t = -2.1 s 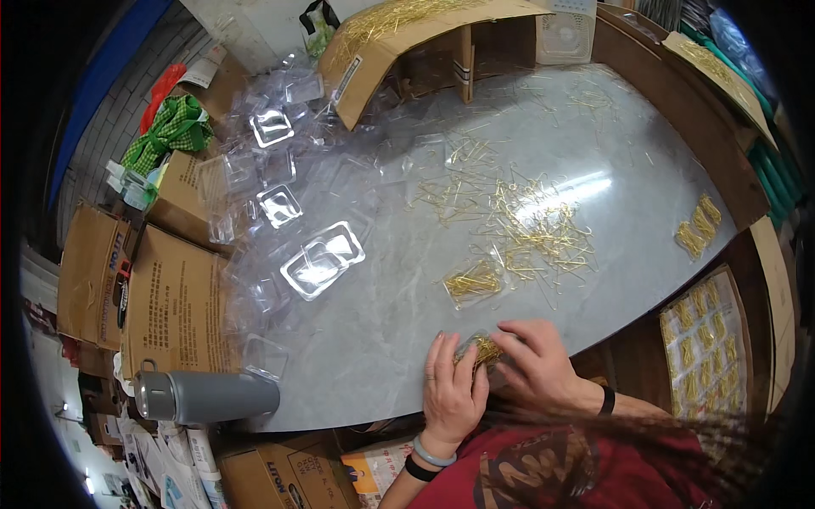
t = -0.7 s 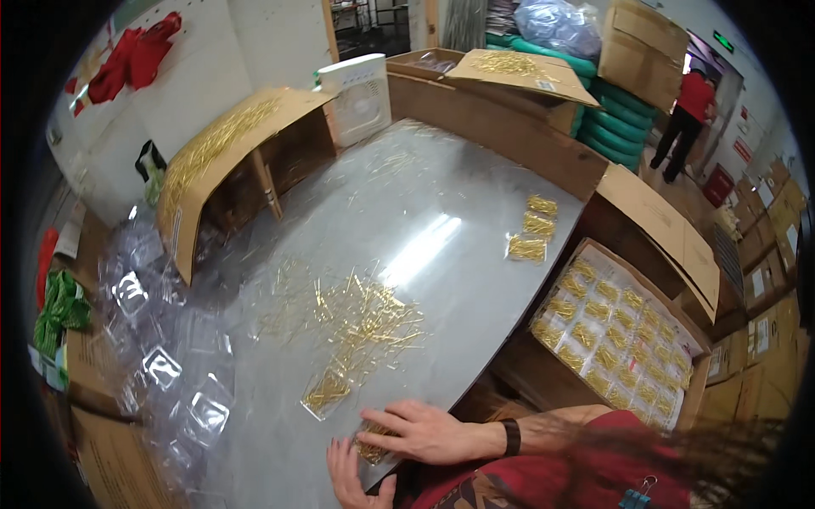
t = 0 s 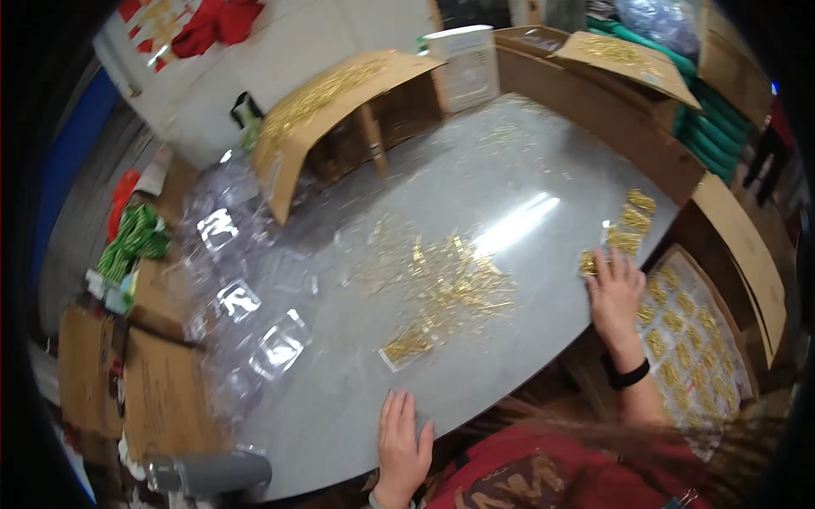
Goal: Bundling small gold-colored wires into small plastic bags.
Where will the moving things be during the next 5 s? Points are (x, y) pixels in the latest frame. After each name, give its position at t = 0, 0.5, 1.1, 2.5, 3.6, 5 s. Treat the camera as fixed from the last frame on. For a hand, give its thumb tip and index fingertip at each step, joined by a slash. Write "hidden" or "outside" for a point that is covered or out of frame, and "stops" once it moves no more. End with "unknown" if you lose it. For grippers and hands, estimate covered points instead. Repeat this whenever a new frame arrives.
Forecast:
clear plastic tray of gold wires: (407, 346) (412, 343) (416, 399) (356, 400) stops
bunch of loose gold wires: (461, 282) (461, 282) (461, 282) (460, 317) (466, 307) (453, 336)
left hand: (428, 428)/(408, 396) (417, 376)/(400, 337) (435, 418)/(389, 389) (449, 425)/(431, 395) (447, 419)/(428, 390) (452, 412)/(433, 382)
right hand: (592, 279)/(599, 251) (571, 298)/(586, 260) (432, 413)/(419, 390) (460, 354)/(446, 305) (467, 364)/(457, 334) (477, 368)/(458, 354)

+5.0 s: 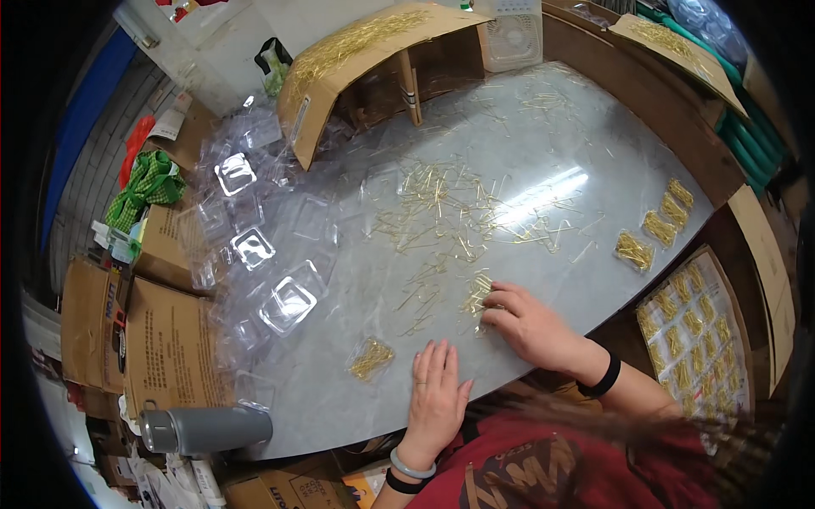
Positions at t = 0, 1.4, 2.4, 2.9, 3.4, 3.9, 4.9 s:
bunch of loose gold wires: (480, 302) (474, 363) (481, 362) (468, 371) (472, 357) (468, 368) (482, 356)
left hand: (468, 382)/(452, 348) (486, 380)/(462, 335) (488, 380)/(476, 345) (483, 382)/(460, 361) (489, 378)/(455, 348) (482, 382)/(457, 343) (494, 378)/(473, 342)
right hand: (499, 338)/(483, 322) (495, 368)/(478, 355) (494, 338)/(482, 312) (469, 361)/(458, 330) (488, 349)/(482, 310) (479, 377)/(464, 338) (500, 358)/(483, 333)

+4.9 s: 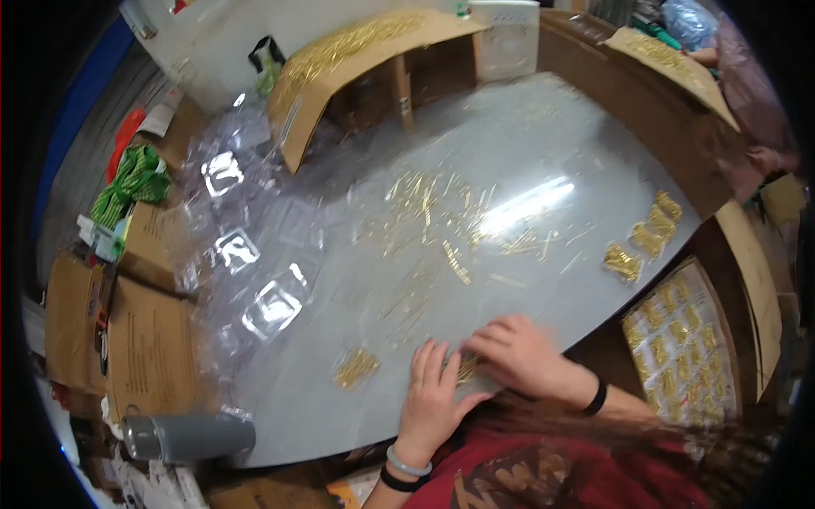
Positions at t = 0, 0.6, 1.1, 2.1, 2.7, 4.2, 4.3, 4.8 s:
bunch of loose gold wires: (466, 368) (447, 374) hidden hidden (439, 363) hidden hidden (453, 360)
left hand: (478, 389)/(456, 353) (453, 379)/(438, 350) (452, 393)/(428, 354) (419, 387)/(410, 364) (440, 386)/(422, 348) (444, 378)/(428, 345) (443, 378)/(427, 344) (461, 376)/(436, 344)
right hand: (484, 369)/(466, 345) (461, 383)/(443, 342) (456, 384)/(436, 345) (458, 390)/(433, 370) (456, 369)/(443, 342) (442, 386)/(436, 344) (438, 391)/(431, 349) (470, 370)/(465, 327)

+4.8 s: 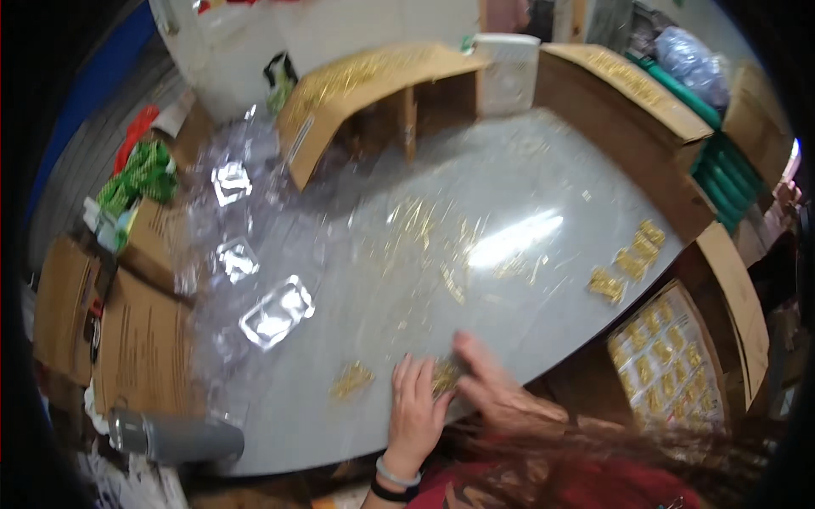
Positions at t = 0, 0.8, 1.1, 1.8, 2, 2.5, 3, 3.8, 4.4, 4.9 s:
bunch of loose gold wires: (444, 375) (443, 383) (431, 392) (423, 394) (425, 395) (431, 403) (429, 393) (448, 385) stops
left hand: (452, 393)/(428, 360) (442, 402)/(430, 375) (442, 410)/(420, 367) (414, 413)/(401, 388) (414, 410)/(407, 386) (427, 418)/(416, 406) (417, 408)/(412, 405) (449, 402)/(434, 366) (448, 410)/(433, 373) (435, 410)/(431, 375)
right hand: (461, 385)/(457, 344) (469, 409)/(449, 362) (447, 402)/(427, 366) (449, 402)/(430, 385) (445, 404)/(429, 384) (460, 403)/(426, 386) (460, 399)/(428, 379) (473, 395)/(448, 362) (463, 412)/(443, 364) (459, 396)/(439, 367)

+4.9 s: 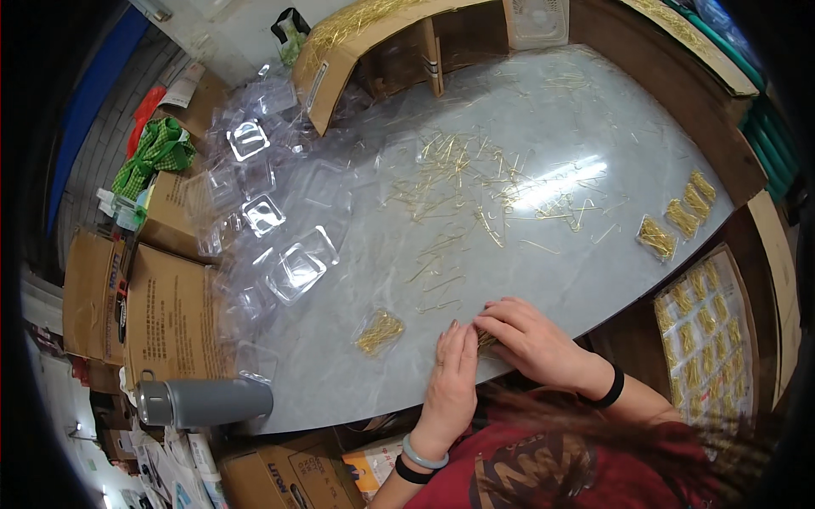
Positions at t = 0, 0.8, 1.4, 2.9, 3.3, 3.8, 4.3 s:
clear plastic tray of gold wires: (379, 332) (379, 332) (379, 332) (379, 332) (379, 332) (379, 332) (433, 418)
bunch of loose gold wires: (484, 338) (481, 340) hidden (465, 362) (469, 353) (473, 346) (473, 347)
left hand: (472, 364)/(469, 325) (478, 356)/(471, 324) (471, 350)/(470, 315) (459, 378)/(440, 363) (460, 365)/(445, 357) (360, 355)/(361, 351) (407, 430)/(412, 432)
right hand: (498, 350)/(478, 318) (496, 351)/(477, 320) (493, 347)/(471, 318) (499, 366)/(474, 346) (500, 364)/(475, 342) (503, 353)/(478, 333) (504, 353)/(479, 333)

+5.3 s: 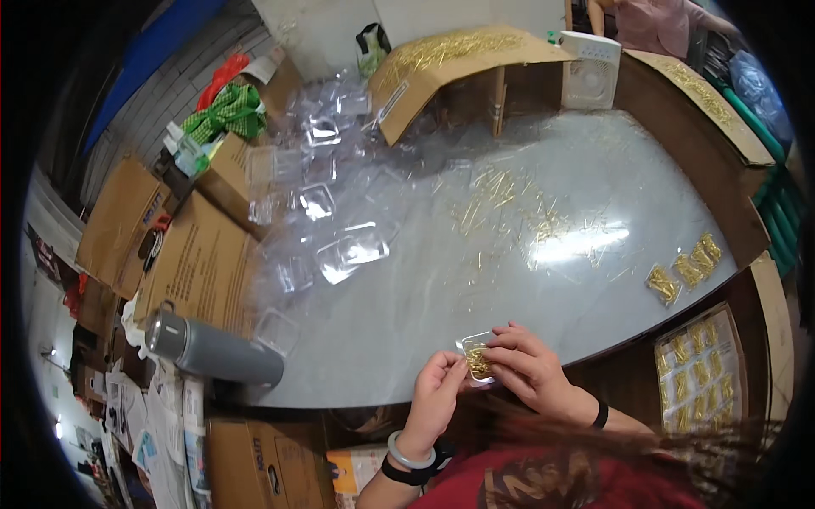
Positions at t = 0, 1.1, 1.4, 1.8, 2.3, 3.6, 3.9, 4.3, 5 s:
clear plastic tray of gold wires: (480, 360) (493, 346) (494, 345) (491, 344) (490, 345) (485, 347) (487, 344) (484, 345) (473, 346)
left hand: (461, 363)/(468, 363) (491, 367)/(476, 336) (491, 368)/(476, 336) (492, 366)/(474, 335) (491, 366)/(475, 334) (480, 367)/(465, 334) (483, 361)/(469, 333) (482, 361)/(469, 332) (472, 353)/(463, 326)
right hand: (493, 373)/(485, 355) (519, 348)/(516, 322) (516, 339)/(508, 323) (509, 360)/(511, 330) (508, 352)/(507, 341) (503, 347)/(505, 328) (505, 338)/(505, 321) (495, 353)/(495, 337) (481, 352)/(483, 324)

